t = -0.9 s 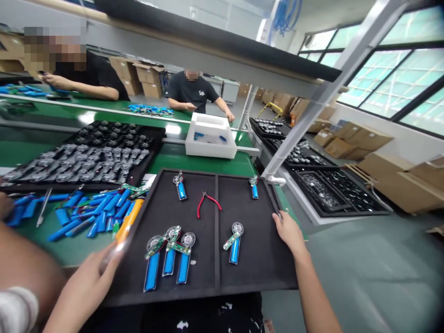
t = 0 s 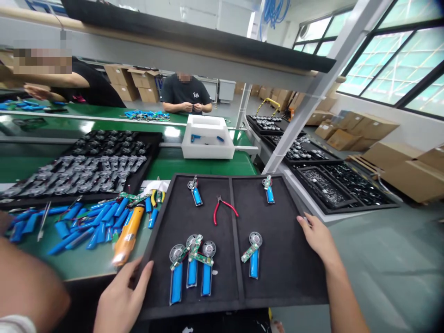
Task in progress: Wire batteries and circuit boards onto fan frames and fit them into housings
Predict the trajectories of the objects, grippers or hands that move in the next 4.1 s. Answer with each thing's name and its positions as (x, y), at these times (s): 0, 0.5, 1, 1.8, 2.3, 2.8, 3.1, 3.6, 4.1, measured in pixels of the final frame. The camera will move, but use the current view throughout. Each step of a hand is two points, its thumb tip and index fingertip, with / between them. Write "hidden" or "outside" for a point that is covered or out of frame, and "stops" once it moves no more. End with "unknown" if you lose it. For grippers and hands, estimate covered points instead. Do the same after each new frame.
fan frame with circuit board and blue battery: (254, 253) (259, 248) (252, 245) (204, 236) (101, 276) (118, 303) (128, 310) (107, 297) (101, 319)
bunch of three fan frames with blue batteries: (191, 265) (191, 265) (191, 265) (191, 265) (188, 269) (171, 270) (166, 270) (170, 277) (176, 218)
left hand: (152, 268)/(144, 263) (158, 267)/(154, 258) (243, 256)/(244, 235) (194, 235)/(205, 238) (69, 290)/(114, 262) (77, 315)/(120, 293) (84, 330)/(126, 306) (70, 305)/(109, 288) (71, 327)/(104, 306)
right hand: (300, 218)/(301, 215) (259, 235)/(258, 229) (252, 244)/(249, 227) (215, 260)/(208, 240) (182, 262)/(189, 228) (178, 254)/(183, 236) (178, 251)/(182, 236) (181, 256)/(184, 236) (170, 209)/(176, 201)

